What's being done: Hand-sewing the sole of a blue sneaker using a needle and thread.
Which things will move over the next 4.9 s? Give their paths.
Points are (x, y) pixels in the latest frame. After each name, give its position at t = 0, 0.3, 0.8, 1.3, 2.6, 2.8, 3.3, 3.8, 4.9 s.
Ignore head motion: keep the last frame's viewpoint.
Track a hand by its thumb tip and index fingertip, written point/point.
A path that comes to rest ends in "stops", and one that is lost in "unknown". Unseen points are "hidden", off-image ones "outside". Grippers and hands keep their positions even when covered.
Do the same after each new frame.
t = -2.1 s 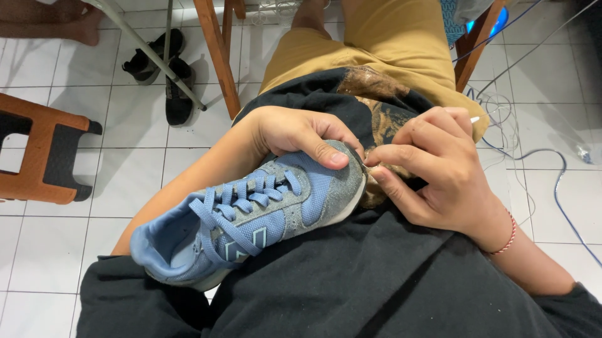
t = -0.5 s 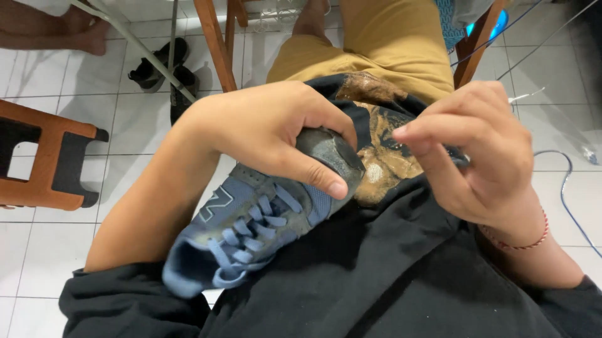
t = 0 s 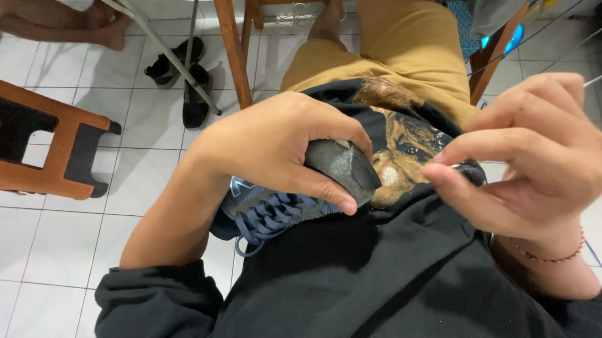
needle with white thread: (435, 166) (424, 177) (411, 180) (352, 180) stops
left hand: (350, 213)/(368, 159) (339, 204)/(359, 162) (317, 221)/(352, 183) (318, 201)/(352, 171) (322, 203)/(353, 173) stops
right hand: (428, 161)/(447, 155) (425, 212)/(416, 166) (413, 172)/(414, 160) (362, 177)/(359, 172) (365, 181)/(355, 175) stops

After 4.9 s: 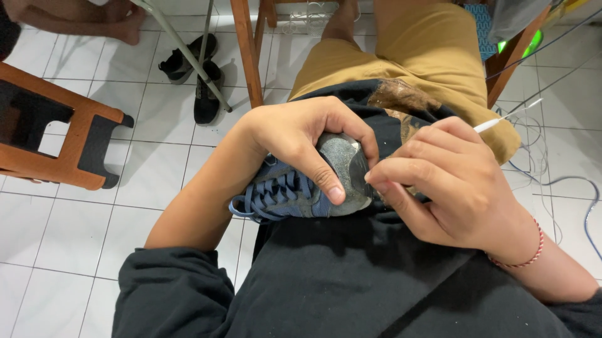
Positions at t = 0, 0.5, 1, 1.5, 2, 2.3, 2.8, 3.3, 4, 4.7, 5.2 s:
needle with white thread: (369, 182) (369, 184) (368, 187) (368, 186) (367, 186) (368, 189) (367, 184) (367, 182) (368, 186) (379, 181) (385, 167)
right hand: (381, 179)/(375, 174) (378, 181)/(376, 177) (374, 185)/(375, 180) (373, 183)/(374, 178) (377, 183)/(374, 179) (377, 187)/(375, 183) (374, 181)/(374, 175) (374, 180)/(373, 173) (376, 183)/(374, 182) (365, 192)/(378, 172) (403, 162)/(396, 163)

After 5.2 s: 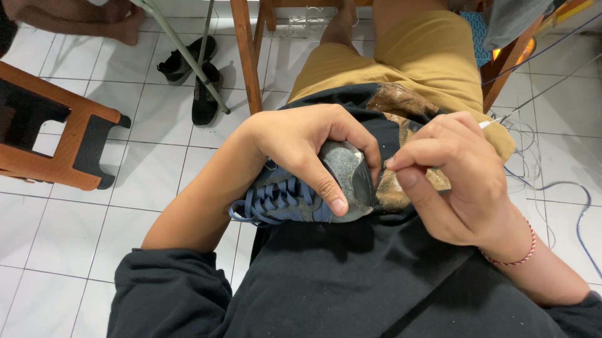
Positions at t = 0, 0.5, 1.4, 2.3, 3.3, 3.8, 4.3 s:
needle with white thread: (387, 168) (373, 196) (370, 200) (371, 199) (372, 208) stops
left hand: (342, 213)/(371, 185) (336, 224)/(376, 190) (341, 235)/(378, 195) (343, 235)/(379, 194) (336, 227)/(372, 192) stops
right hand: (405, 163)/(397, 164) (377, 190)/(387, 186) (377, 201)/(385, 191) (377, 201)/(385, 194) (376, 208)/(385, 200) (378, 205)/(385, 195) (375, 204)/(382, 195)

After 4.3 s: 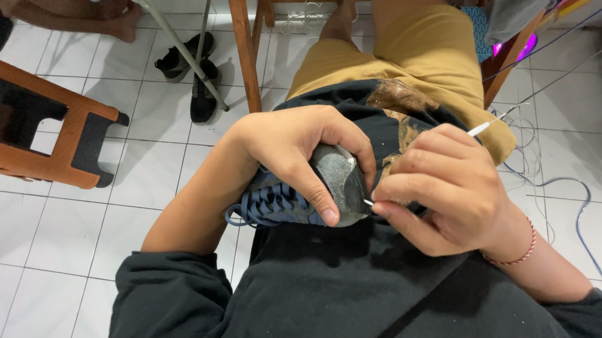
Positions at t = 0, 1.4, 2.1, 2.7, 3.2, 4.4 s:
blue sneaker: (303, 196) (295, 182) (325, 70) (414, 86) (395, 100) (389, 121)
needle with white thread: (370, 203) (419, 161) hidden hidden hidden (436, 131)
left hand: (330, 224)/(369, 191) (326, 191)/(358, 158) outside (366, 97)/outside (399, 184)/(379, 6) (421, 170)/(404, 54)
right hand: (375, 203)/(381, 193) (435, 156)/(427, 151) (424, 139)/(443, 123) (476, 100)/(472, 73) (420, 70)/(426, 31) (457, 132)/(465, 120)

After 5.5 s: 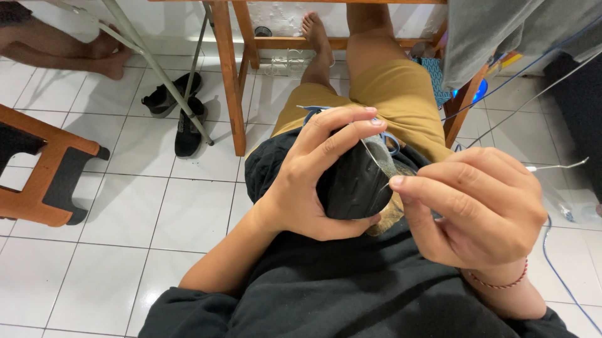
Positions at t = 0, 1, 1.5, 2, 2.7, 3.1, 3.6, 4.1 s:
right hand: (412, 176)/(399, 185) (411, 180)/(396, 188) (408, 174)/(400, 180) (405, 185)/(395, 191) (412, 187)/(407, 188) (412, 191)/(403, 193) (410, 186)/(405, 192) (410, 178)/(409, 178)

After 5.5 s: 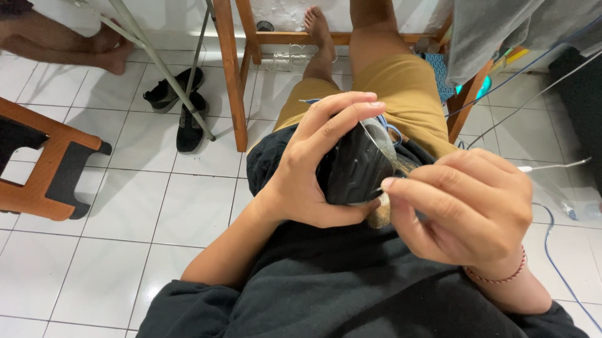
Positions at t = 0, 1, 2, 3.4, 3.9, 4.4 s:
needle with white thread: (380, 189) (388, 178) (389, 177) (388, 182) (383, 190) (392, 172)
right hand: (401, 185)/(390, 189) (406, 173)/(403, 177) (411, 174)/(404, 175) (415, 175)/(402, 183) (406, 181)/(394, 190) (417, 162)/(410, 171)

